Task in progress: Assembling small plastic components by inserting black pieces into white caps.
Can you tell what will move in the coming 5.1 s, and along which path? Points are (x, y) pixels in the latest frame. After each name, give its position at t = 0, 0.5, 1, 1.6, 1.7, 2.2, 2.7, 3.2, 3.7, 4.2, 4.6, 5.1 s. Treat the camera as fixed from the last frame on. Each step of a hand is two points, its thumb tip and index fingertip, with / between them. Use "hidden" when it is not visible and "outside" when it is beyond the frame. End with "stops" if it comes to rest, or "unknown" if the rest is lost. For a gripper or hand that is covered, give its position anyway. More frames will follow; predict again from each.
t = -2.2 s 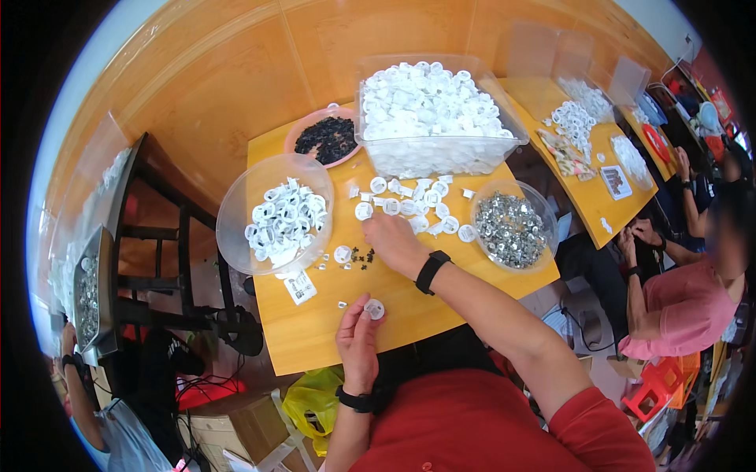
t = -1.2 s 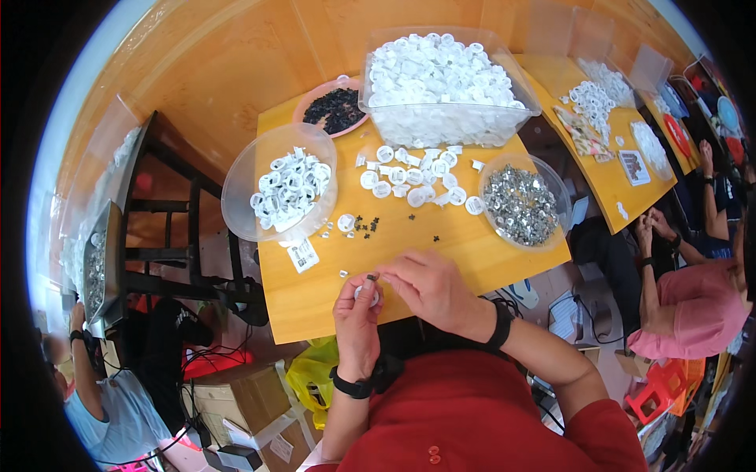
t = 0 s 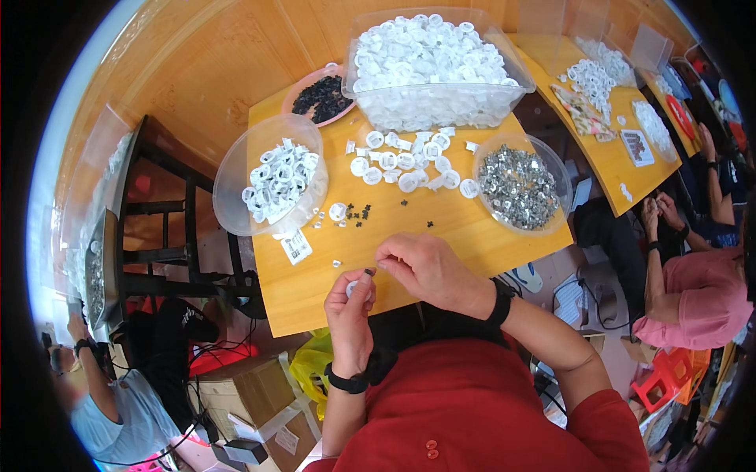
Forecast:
white round plastic cap: (356, 289) (360, 294) (361, 295) (355, 293) (355, 293) (368, 279) (376, 274) (379, 269) (375, 271) (376, 272) (374, 274) (373, 278)
left hand: (365, 277)/(367, 272) (356, 276)/(360, 273) (357, 277)/(362, 273) (367, 281)/(370, 283) (369, 282)/(371, 283) (357, 277)/(371, 257) (369, 279)/(375, 254) (373, 280)/(374, 260) (378, 281)/(371, 264) (368, 274)/(371, 258) (368, 275)/(371, 261) (366, 279)/(370, 265)

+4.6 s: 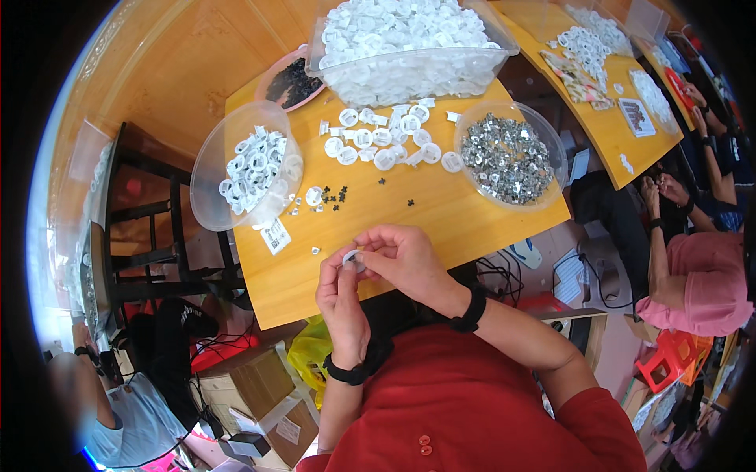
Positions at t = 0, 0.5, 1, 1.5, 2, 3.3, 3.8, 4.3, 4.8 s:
white round plastic cap: (353, 260) (353, 264) (351, 264) (348, 261) (350, 250) (346, 254) (341, 249) (344, 252) (354, 246)
small black insert: (352, 260) (352, 263) (351, 263) hidden hidden (345, 254) (340, 247) (345, 244) (354, 239)
left hand: (347, 262)/(350, 246) (345, 266)/(349, 250) (346, 264)/(349, 251) (344, 261)/(348, 251) (341, 251)/(346, 244) (344, 264)/(338, 241) (338, 259)/(332, 240) (346, 260)/(340, 242) (356, 253)/(352, 236)
right hand: (359, 255)/(358, 248) (359, 258)/(358, 256) (359, 260)/(358, 257) (354, 259)/(356, 259) (354, 251)/(358, 249) (356, 252)/(360, 249) (361, 241)/(362, 243) (354, 249)/(357, 240) (369, 236)/(361, 238)

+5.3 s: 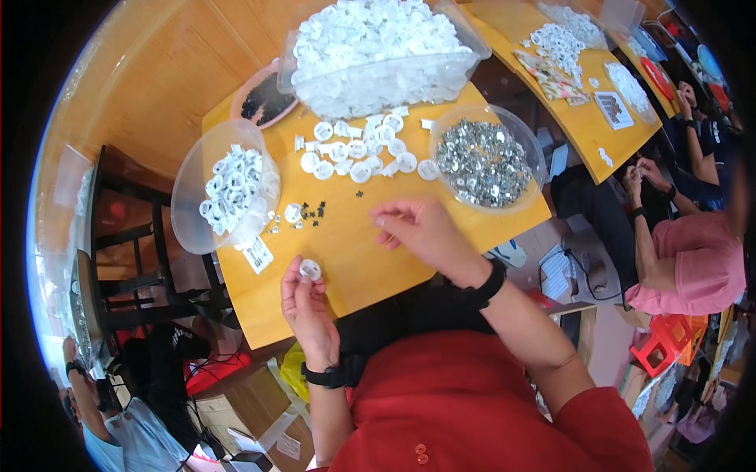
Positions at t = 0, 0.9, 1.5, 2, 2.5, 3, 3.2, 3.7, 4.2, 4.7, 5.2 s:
white round plastic cap: (310, 270) (312, 274) (313, 273) (312, 283) (359, 298) (362, 273) (357, 265) (340, 282) (334, 283) stops
small black insert: hidden hidden hidden hidden (385, 273) (377, 251) (363, 247) (342, 266) (338, 266) (334, 267) (331, 268)
left hand: (305, 276)/(300, 258) (303, 281)/(300, 263) (306, 280)/(301, 262) (298, 282)/(304, 271) (373, 281)/(379, 275) (372, 257)/(372, 255) (356, 249)/(364, 248) (335, 265)/(345, 261) (336, 270)/(343, 263) (333, 273)/(337, 265) (331, 273)/(337, 270)
right hand: (381, 221)/(375, 222) (414, 331)/(415, 331) (409, 344)/(405, 345) (406, 337)/(402, 334) (398, 276)/(385, 252) (398, 248)/(391, 213) (401, 239)/(401, 223) (361, 264)/(348, 255) (350, 271)/(341, 261) (358, 258)/(358, 252) (361, 265)/(361, 260)

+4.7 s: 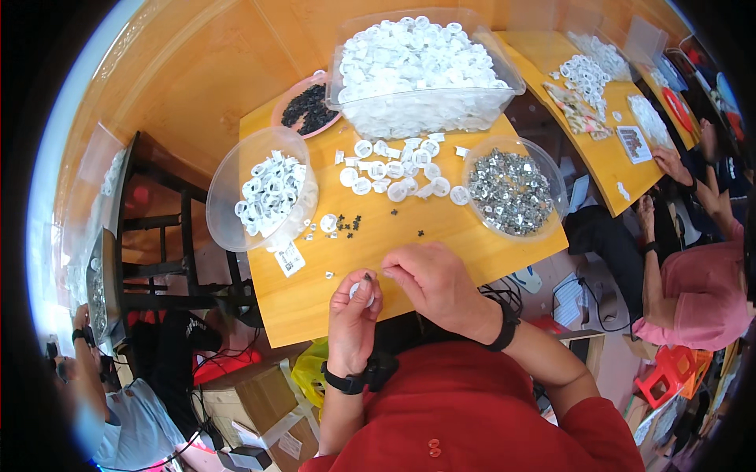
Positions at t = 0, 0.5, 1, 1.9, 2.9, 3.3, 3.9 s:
white round plastic cap: (360, 293) (363, 296) (364, 301) (364, 300) (369, 303) (373, 302) (377, 283)
small black insert: (367, 277) (364, 278) (364, 281) (377, 275) (388, 289) (383, 287) (384, 279)
left hand: (365, 283)/(369, 276) (364, 283)/(369, 281) (358, 283)/(367, 287) (374, 282)/(378, 281) (377, 287)/(380, 291) (366, 285)/(378, 288) (363, 286)/(369, 261)
right hand: (392, 271)/(393, 266) (395, 278)/(395, 273) (390, 278)/(393, 273) (388, 278)/(385, 275) (398, 287)/(397, 282) (398, 291)/(393, 285) (393, 283)/(398, 277)

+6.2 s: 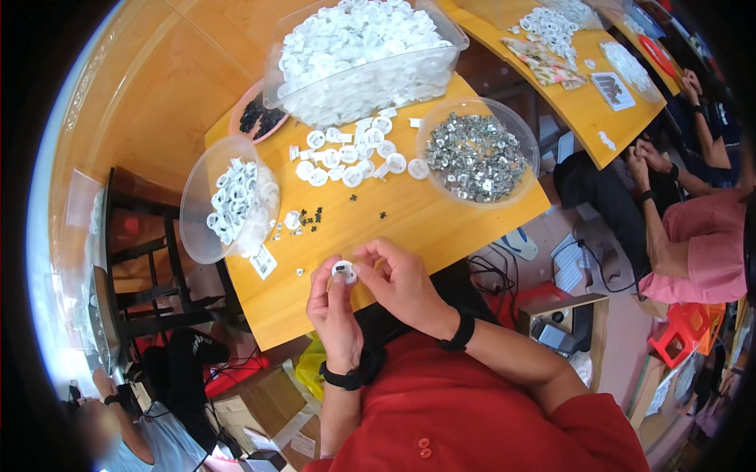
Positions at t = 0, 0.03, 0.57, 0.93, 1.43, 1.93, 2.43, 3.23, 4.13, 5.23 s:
white round plastic cap: (344, 271) (343, 272) (347, 273) (345, 275) (345, 279) (350, 278) (351, 275) (361, 268) stops
small black insert: (340, 268) (340, 269) (343, 272) (343, 274) (342, 280) (345, 279) (348, 276) (358, 268) (359, 270) hidden
left hand: (336, 276)/(333, 258) (335, 275)/(333, 259) (337, 277)/(336, 264) (336, 278)/(337, 266) (341, 281)/(341, 272) (343, 280)/(342, 270) (342, 278)/(344, 271) (348, 276)/(349, 255) (357, 282)/(350, 267) (354, 280)/(350, 266)

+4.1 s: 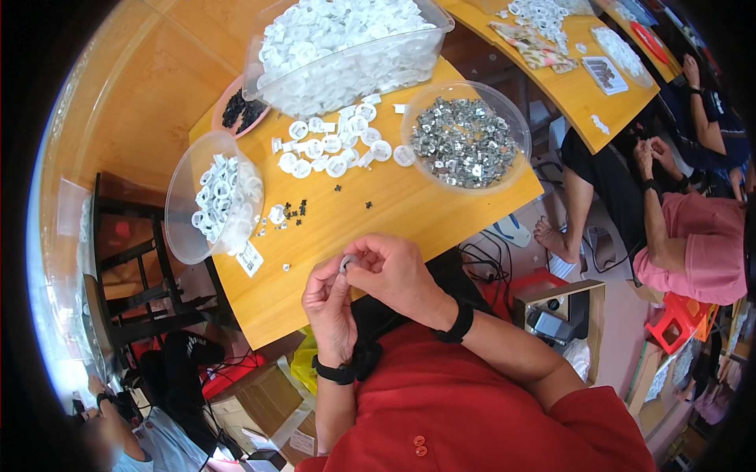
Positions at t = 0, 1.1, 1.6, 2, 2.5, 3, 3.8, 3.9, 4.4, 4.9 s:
white round plastic cap: (278, 214) (278, 214) (278, 214) (278, 214) (278, 214) (278, 214) (283, 208) (281, 205) (285, 274) (300, 273)
left hand: (345, 276)/(336, 260) (341, 273)/(337, 260) (326, 270)/(326, 255) (341, 269)/(333, 257) (199, 344)/(238, 312) unknown
right hand: (350, 267)/(354, 259) (355, 264)/(357, 262) (343, 262)/(349, 257) (344, 255)/(346, 257) (381, 239)/(384, 243) (386, 245)/(391, 248) (289, 208)/(291, 198) (286, 209)/(291, 200) (297, 261)/(292, 272) (306, 272)/(308, 273)

